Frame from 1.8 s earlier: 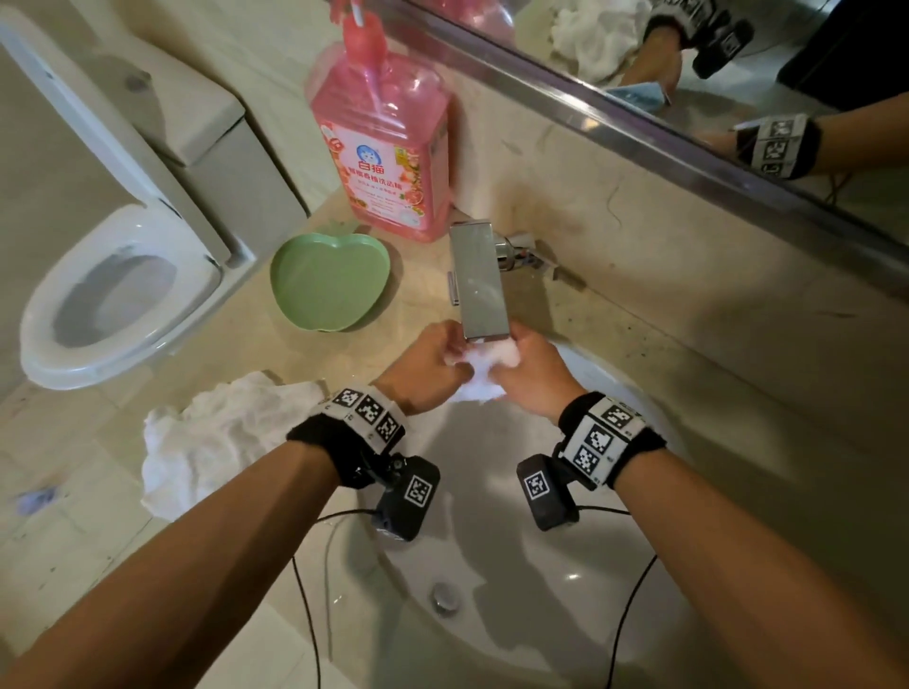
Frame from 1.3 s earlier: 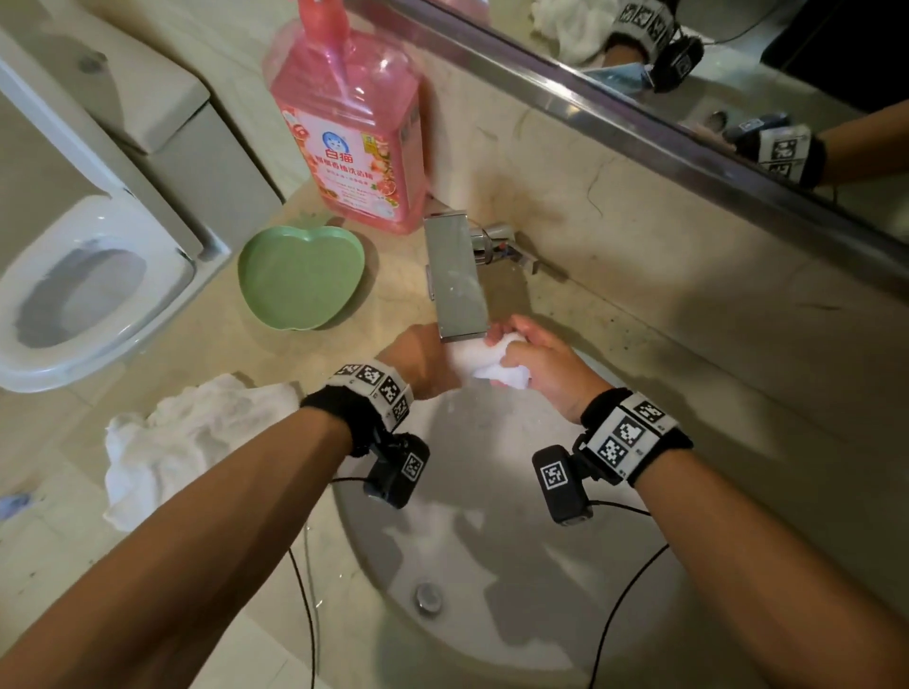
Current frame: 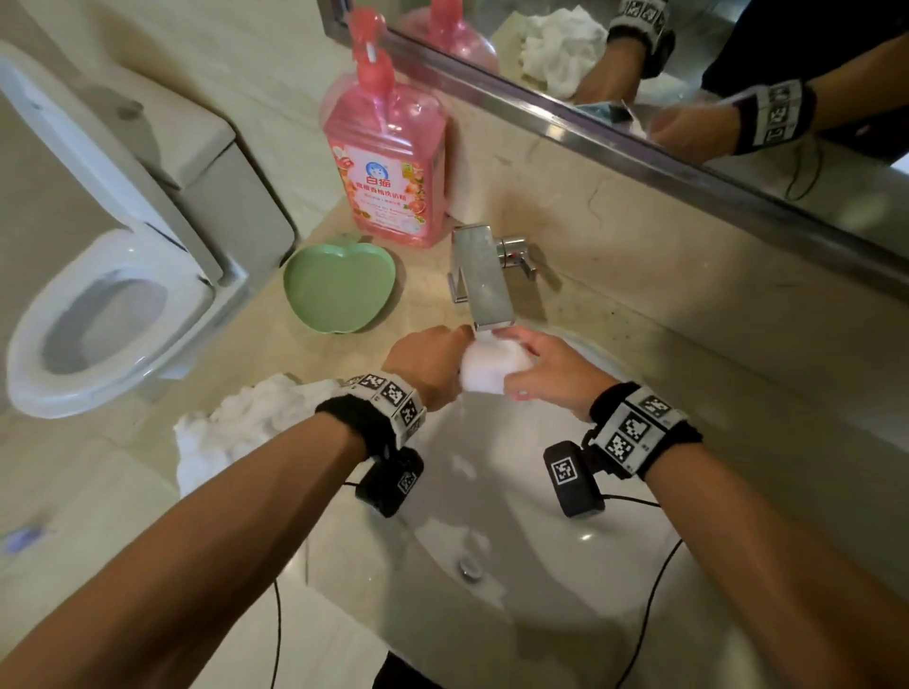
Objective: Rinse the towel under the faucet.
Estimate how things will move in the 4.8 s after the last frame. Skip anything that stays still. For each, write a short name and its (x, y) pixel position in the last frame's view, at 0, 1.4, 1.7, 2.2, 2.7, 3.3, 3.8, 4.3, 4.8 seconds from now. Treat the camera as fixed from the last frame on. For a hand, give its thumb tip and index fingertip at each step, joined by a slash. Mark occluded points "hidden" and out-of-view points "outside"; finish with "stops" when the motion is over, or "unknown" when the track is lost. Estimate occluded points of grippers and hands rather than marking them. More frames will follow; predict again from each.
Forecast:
white towel with red flower emblem: (490, 365) (529, 427) (553, 412) (538, 433) (503, 474) (537, 428) (525, 452) (515, 460) (518, 438)
left hand: (465, 377)/(466, 341) (513, 457)/(508, 435) (502, 457)/(540, 373) (495, 406)/(516, 384) (483, 496)/(480, 485) (502, 470)/(529, 394) (492, 428)/(512, 397) (491, 476)/(501, 470) (513, 457)/(517, 406)
right hand: (501, 384)/(492, 332) (533, 449)/(533, 409) (534, 442)/(539, 419) (527, 485)/(517, 449) (514, 486)/(515, 477) (519, 457)/(532, 420) (486, 517)/(507, 492) (522, 477)/(524, 474) (521, 469)/(522, 445)

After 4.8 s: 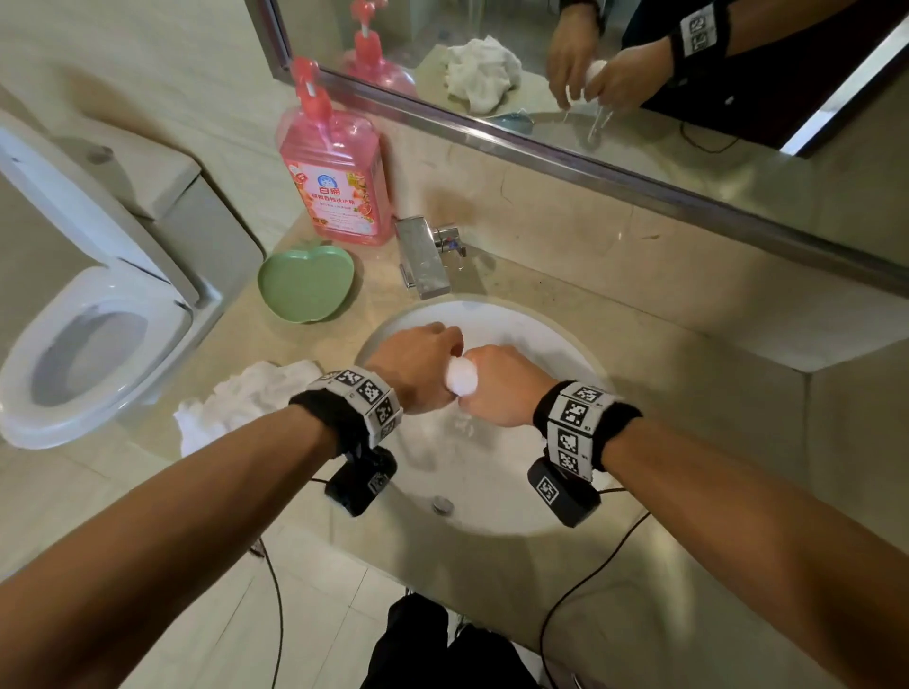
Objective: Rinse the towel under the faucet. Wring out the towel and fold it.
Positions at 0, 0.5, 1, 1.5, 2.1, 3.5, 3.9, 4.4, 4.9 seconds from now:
white towel with red flower emblem: (460, 375) (456, 390) (453, 400) (470, 334) (478, 336) (497, 389) (498, 394) (496, 380) (525, 428)
left hand: (457, 390)/(457, 351) (453, 413)/(454, 409) (450, 425)/(450, 421) (447, 330)/(449, 310) (458, 327)/(467, 311) (491, 426)/(474, 399) (497, 407)/(495, 407) (483, 391)/(441, 379) (513, 435)/(494, 435)
right hand: (464, 397)/(464, 380) (464, 389)/(465, 372) (461, 399)/(459, 377) (455, 357)/(486, 351) (505, 345)/(500, 363) (518, 418)/(535, 420) (515, 423)/(502, 410) (515, 416)/(532, 374) (567, 473)/(572, 446)

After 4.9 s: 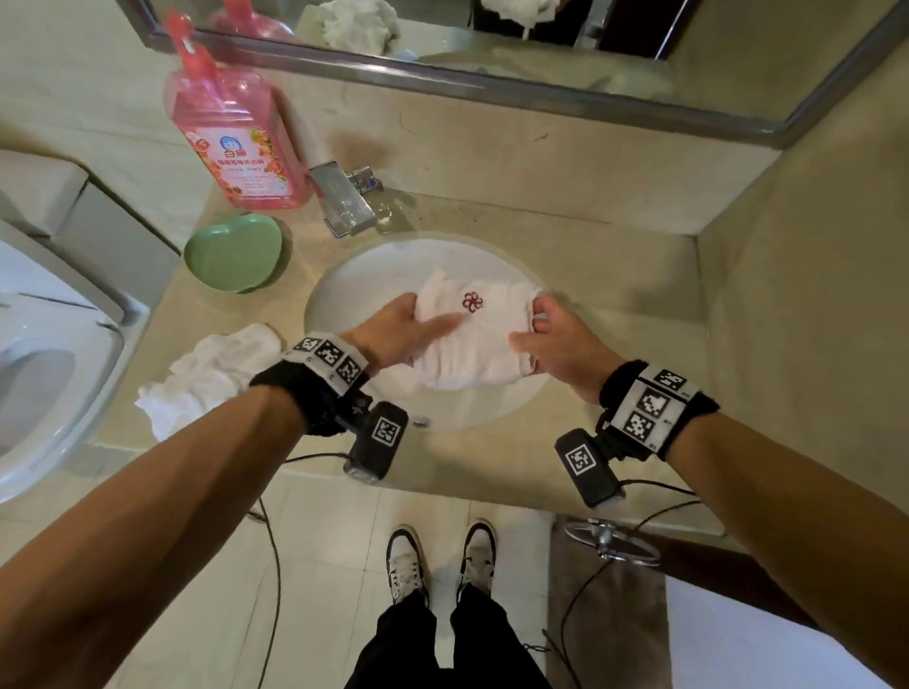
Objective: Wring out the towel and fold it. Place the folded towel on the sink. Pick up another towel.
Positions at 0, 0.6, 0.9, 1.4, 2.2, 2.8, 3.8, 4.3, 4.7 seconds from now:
white towel with red flower emblem: (474, 331) (562, 438) (568, 441) (565, 422) stops
white towel with red flower emblem: (209, 375) (209, 375) (209, 375) (219, 377) (259, 357) (257, 294) (270, 304) (264, 296) (277, 257)
left hand: (458, 313)/(443, 322) (543, 440)/(521, 418) (530, 435)/(521, 421) (263, 373)/(260, 350) (212, 275)/(224, 307) (204, 267)/(242, 301) (237, 269)/(251, 295) (212, 260)/(236, 288) (227, 226)/(211, 235)
right hand: (511, 337)/(510, 315) (602, 454)/(614, 445) (605, 446)/(631, 460) (345, 358)/(360, 358) (213, 302)/(231, 303) (220, 218)/(221, 210) (231, 247)/(223, 222) (230, 233)/(215, 219) (292, 222)/(286, 207)

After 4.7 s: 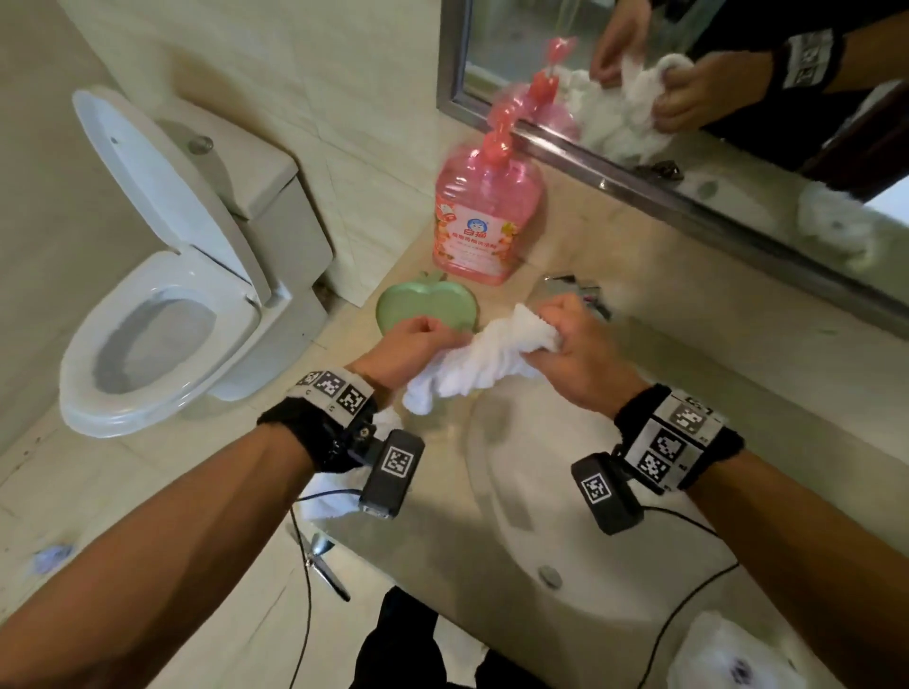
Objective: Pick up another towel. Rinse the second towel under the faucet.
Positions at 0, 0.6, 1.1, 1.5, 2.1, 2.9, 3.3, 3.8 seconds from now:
white towel with red flower emblem: (480, 358) (761, 435) (802, 528) (837, 484) (846, 501) (804, 561) (805, 554) (755, 578)
left hand: (471, 343)/(457, 353) (633, 371)/(605, 370) (753, 373)/(748, 367) (760, 329)/(743, 323) (763, 284)/(721, 309) (649, 458)/(635, 432) (778, 337)/(737, 343) (732, 351)/(754, 404)
right hand: (532, 353)/(530, 333) (744, 383)/(712, 353) (744, 414)/(717, 391) (766, 400)/(789, 322) (852, 303)/(823, 327) (821, 395)/(806, 363) (766, 366)/(742, 379) (733, 335)/(684, 396)

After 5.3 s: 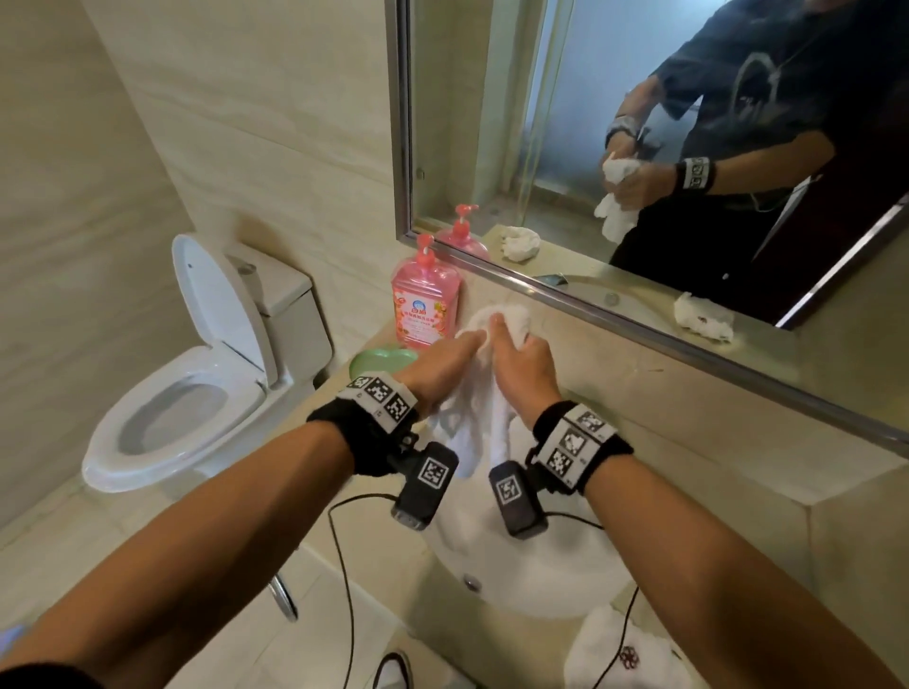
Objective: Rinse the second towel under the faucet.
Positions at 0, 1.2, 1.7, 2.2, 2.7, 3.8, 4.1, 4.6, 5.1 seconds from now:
white towel with red flower emblem: (480, 391) (490, 383) (478, 375) (483, 368) (463, 398) (487, 410) (488, 417) (475, 396) (470, 414)
left hand: (491, 330)/(499, 352) (508, 384)/(499, 382) (453, 353)/(445, 365) (485, 319)/(498, 343) (447, 401)/(449, 374) (519, 352)/(507, 368) (443, 385)/(439, 385) (492, 308)/(496, 339) (435, 383)/(434, 374)
right hand: (493, 314)/(485, 346) (500, 333)/(501, 358) (522, 365)/(528, 363) (484, 326)/(479, 344) (483, 415)/(487, 400) (506, 312)/(502, 344) (523, 396)/(541, 394) (500, 300)/(481, 335) (511, 408)/(533, 400)

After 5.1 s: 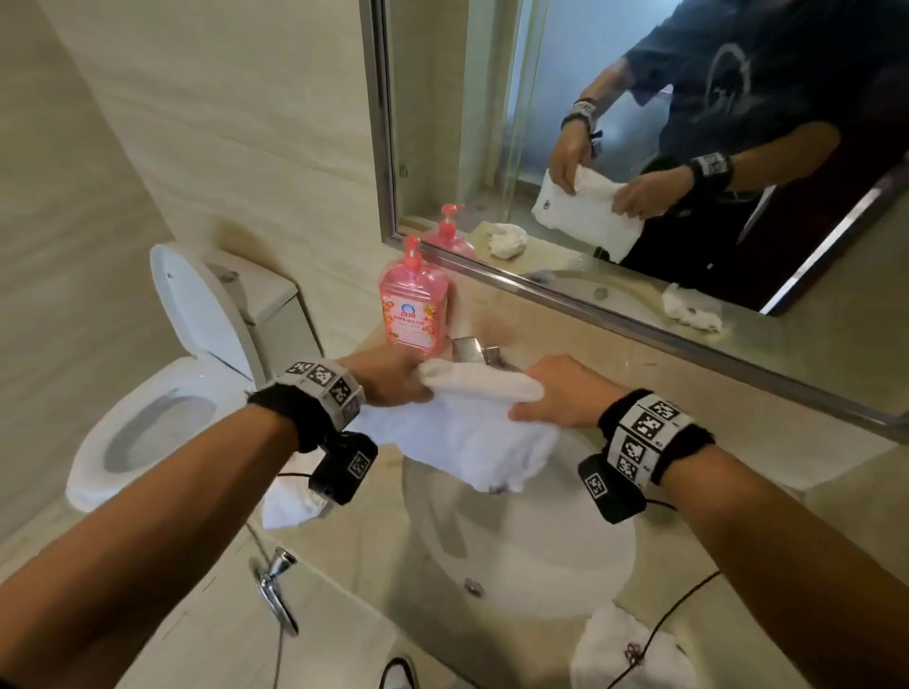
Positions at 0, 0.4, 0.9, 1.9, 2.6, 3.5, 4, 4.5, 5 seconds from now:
white towel with red flower emblem: (466, 420) (474, 384) (468, 402) (427, 365) (482, 435) (485, 427) (453, 422) (495, 420) (469, 425)
left hand: (429, 390)/(428, 381) (481, 309)/(495, 332) (487, 401)/(482, 387) (428, 346)/(440, 360) (472, 414)/(464, 431) (468, 400)/(469, 416) (441, 397)/(441, 412) (479, 411)/(485, 414) (458, 398)/(458, 404)
right hand: (507, 413)/(529, 404) (473, 325)/(470, 350) (493, 339)/(502, 359) (421, 354)/(421, 363) (502, 383)/(492, 380) (496, 426)/(494, 422) (471, 420)/(469, 410) (504, 392)/(501, 404) (464, 411)/(464, 407)

